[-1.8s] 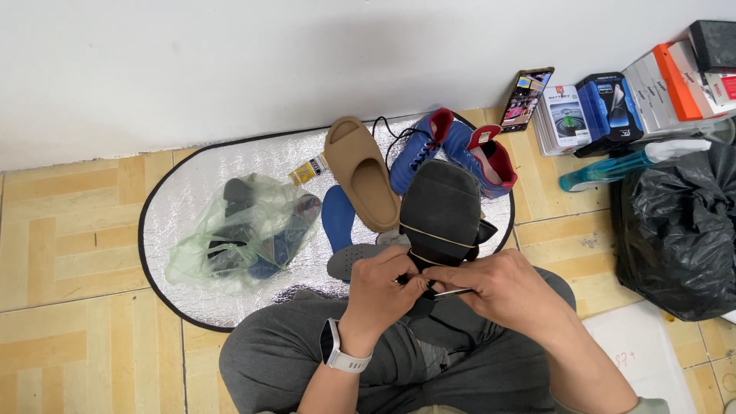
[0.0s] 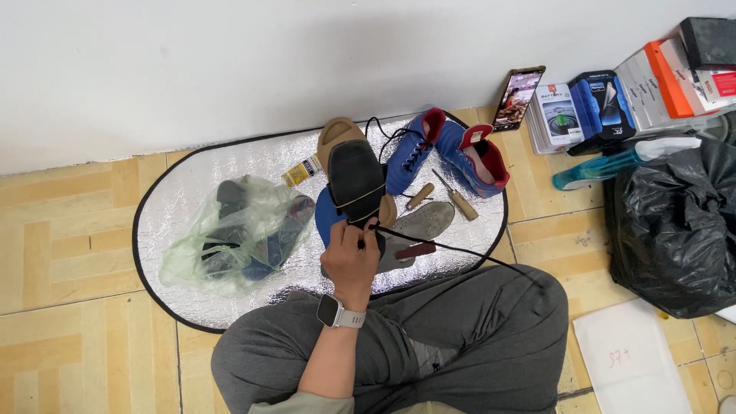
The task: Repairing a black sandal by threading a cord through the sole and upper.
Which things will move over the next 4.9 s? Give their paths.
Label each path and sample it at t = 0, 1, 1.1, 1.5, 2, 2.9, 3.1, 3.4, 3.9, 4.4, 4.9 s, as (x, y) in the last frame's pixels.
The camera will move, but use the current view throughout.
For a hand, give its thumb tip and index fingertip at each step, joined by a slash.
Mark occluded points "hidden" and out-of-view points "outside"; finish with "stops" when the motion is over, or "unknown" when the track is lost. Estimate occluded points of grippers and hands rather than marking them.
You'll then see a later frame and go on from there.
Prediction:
black sandal: (359, 193) (407, 214) (407, 214) (415, 212) (416, 216) (419, 221) (427, 224) (429, 227) (429, 230) (424, 237) (424, 238)
metal tweezers: hidden (434, 261) (435, 261) (414, 278) (419, 274) (438, 249) (433, 251) (432, 247) (433, 251) (419, 257) (412, 297)
left hand: (361, 225)/(365, 242) (401, 255)/(400, 272) (402, 257)/(399, 273) (409, 258)/(402, 269) (412, 261)/(408, 266) (417, 266)/(415, 266) (414, 260)/(418, 266) (411, 265)/(418, 265) (410, 267)/(413, 270) (410, 268)/(418, 276) (409, 270)/(417, 276)

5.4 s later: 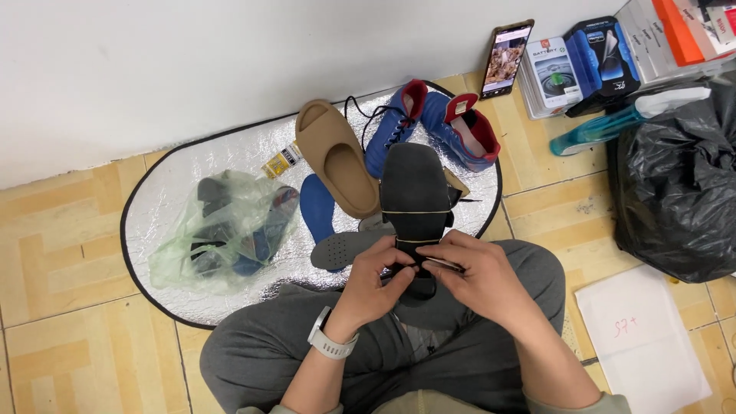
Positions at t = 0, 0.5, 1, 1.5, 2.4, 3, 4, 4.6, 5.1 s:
black sandal: (416, 219) (413, 219) (409, 219) (405, 227) (427, 231) (424, 233) (428, 229) (418, 236) (361, 208)
black cord: (420, 282) (416, 294) (416, 292) (413, 277) (420, 278) (416, 279) (421, 269) (503, 224) (458, 280)
metal tweezers: (444, 265) (429, 268) (434, 275) (437, 285) (447, 297) (439, 276) (426, 249) (559, 204) (499, 224)
left hand: (410, 265)/(419, 266) (403, 271)/(410, 265) (404, 277)/(408, 269) (408, 282)/(407, 276) (412, 266)/(410, 264) (413, 269)/(407, 269) (418, 269)/(417, 265) (418, 258)/(424, 256) (372, 232)/(377, 223)
right hand: (430, 260)/(415, 255) (421, 269)/(420, 271) (420, 268)/(417, 268) (420, 272)/(418, 271) (431, 283)/(431, 289) (460, 289)/(446, 268) (460, 260)/(439, 236) (596, 209)/(568, 189) unknown

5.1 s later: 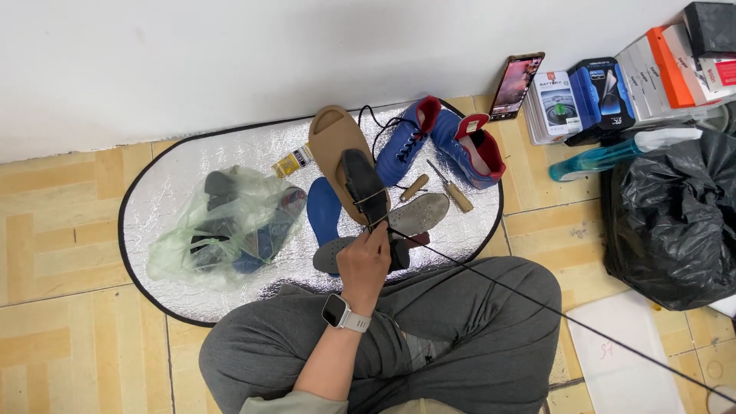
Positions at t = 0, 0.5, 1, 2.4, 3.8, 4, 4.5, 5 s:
black sandal: (373, 205) (352, 189) (381, 206) (396, 209) (428, 223) (426, 224) stops
black cord: (468, 273) (430, 315) (429, 307) (436, 317) (471, 329) stops
metal tweezers: (511, 220) (463, 234) (422, 247) (442, 260) (442, 272) stops
left hand: (381, 229)/(386, 220) (369, 217)/(375, 208) (395, 236)/(399, 230) (394, 247)/(407, 243) (419, 262)/(425, 268) (420, 272)/(411, 268) (414, 272)/(419, 265) (419, 268)/(415, 265)

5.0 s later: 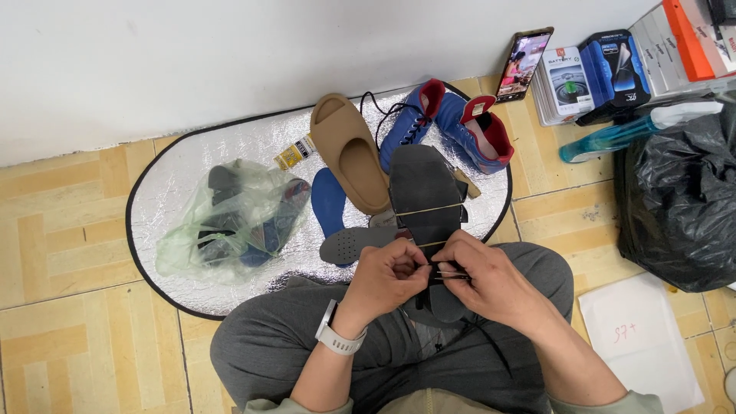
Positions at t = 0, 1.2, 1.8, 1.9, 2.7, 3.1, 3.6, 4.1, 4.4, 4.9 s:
black sandal: (430, 223) (435, 226) (421, 222) (422, 222) (427, 214) (428, 213) (439, 231) (456, 252) (450, 270) (473, 287)
black cord: (482, 331) (476, 327) (476, 328) (477, 328) (430, 284) (429, 284) (428, 285) (456, 259) (487, 255) (485, 316)
metal tweezers: (453, 275) (467, 265) (444, 271) (443, 269) (431, 251) (431, 252) (438, 255) (493, 222) (532, 218) (527, 298)
left hand: (429, 267)/(425, 264) (421, 262)/(416, 273) (408, 259)/(403, 261) (411, 260)/(404, 260) (427, 263)/(422, 263) (425, 264)/(420, 262) (430, 280)/(428, 277) (437, 301)/(435, 298) (432, 317)/(428, 313) (440, 325)/(438, 321)
right hand: (441, 264)/(439, 265) (490, 290)/(476, 256) (494, 301)/(461, 258) (493, 302)/(459, 257) (470, 268)/(453, 240) (466, 265)/(454, 243) (472, 265)/(458, 243) (541, 231)/(523, 211) (568, 218)/(556, 201) (527, 313)/(510, 292)

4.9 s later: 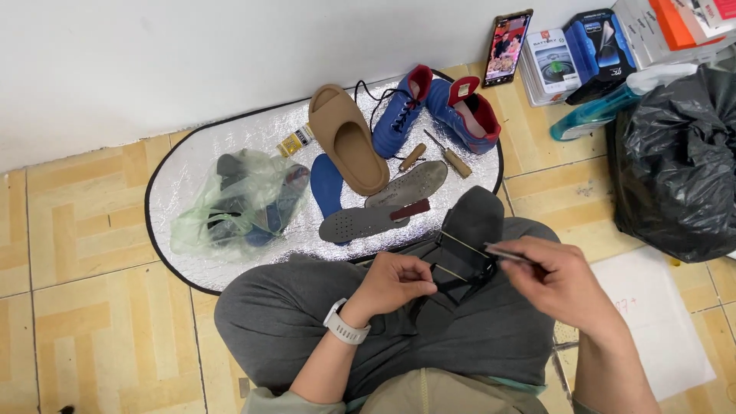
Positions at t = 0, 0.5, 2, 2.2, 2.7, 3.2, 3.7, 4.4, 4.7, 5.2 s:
black sandal: (462, 253) (452, 256) (409, 154) (404, 136) (399, 138) (395, 153) (401, 155) (408, 161) (417, 168) (411, 172)
black cord: (471, 276) (459, 283) (409, 133) (408, 117) (412, 124) (401, 141) (405, 149) (416, 163) (443, 146) (427, 162)
metal tweezers: (506, 254) (475, 266) (445, 122) (422, 139) (411, 145) (424, 146) (412, 160) (435, 134) (491, 114) (472, 123)
left hand: (432, 290)/(430, 285) (425, 292)/(419, 287) (404, 186)/(399, 185) (404, 178)/(400, 180) (401, 186)/(399, 183) (399, 191)/(396, 194) (402, 194)/(399, 199) (406, 192)/(402, 196) (411, 203)/(409, 203) (406, 205)/(404, 204)
right hand: (507, 268)/(490, 249) (494, 265)/(485, 258) (442, 132)/(445, 126) (408, 139)/(410, 136) (411, 149)/(412, 145) (402, 159)/(400, 159) (415, 164)/(397, 159) (445, 129)/(425, 128) (483, 110)/(482, 103) (469, 127)/(454, 115)

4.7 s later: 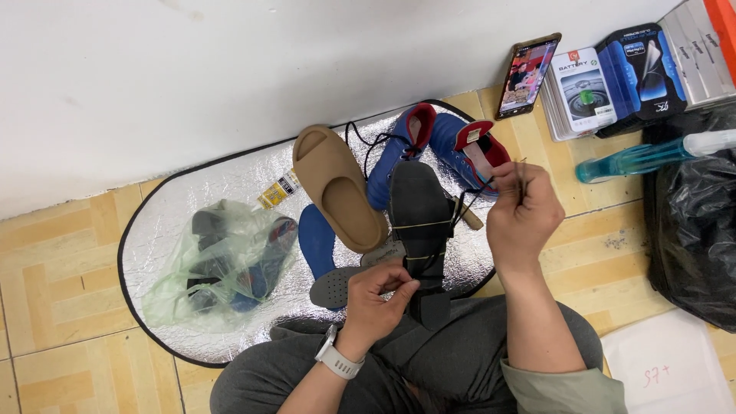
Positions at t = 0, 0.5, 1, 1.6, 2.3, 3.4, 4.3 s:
black sandal: (422, 238) (415, 238) (406, 231) (421, 245) (405, 231) (401, 227) (342, 205)
black cord: (455, 219) (434, 235) (404, 260) (440, 235) (403, 263) (446, 210) (345, 294)
metal tweezers: (520, 184) (494, 195) (414, 260) (467, 195) (418, 250) (380, 267) hidden
left hand: (414, 284)/(411, 285) (408, 280)/(406, 281) (408, 274)/(402, 279) (412, 287)/(410, 288) (405, 270)/(401, 274) (398, 264)/(399, 267) (339, 237)/(339, 235)
right hand: (509, 176)/(508, 171) (489, 197)/(471, 184) (422, 258)/(414, 258) (464, 195)/(468, 190) (426, 251)/(417, 256) (396, 272)/(395, 271) outside

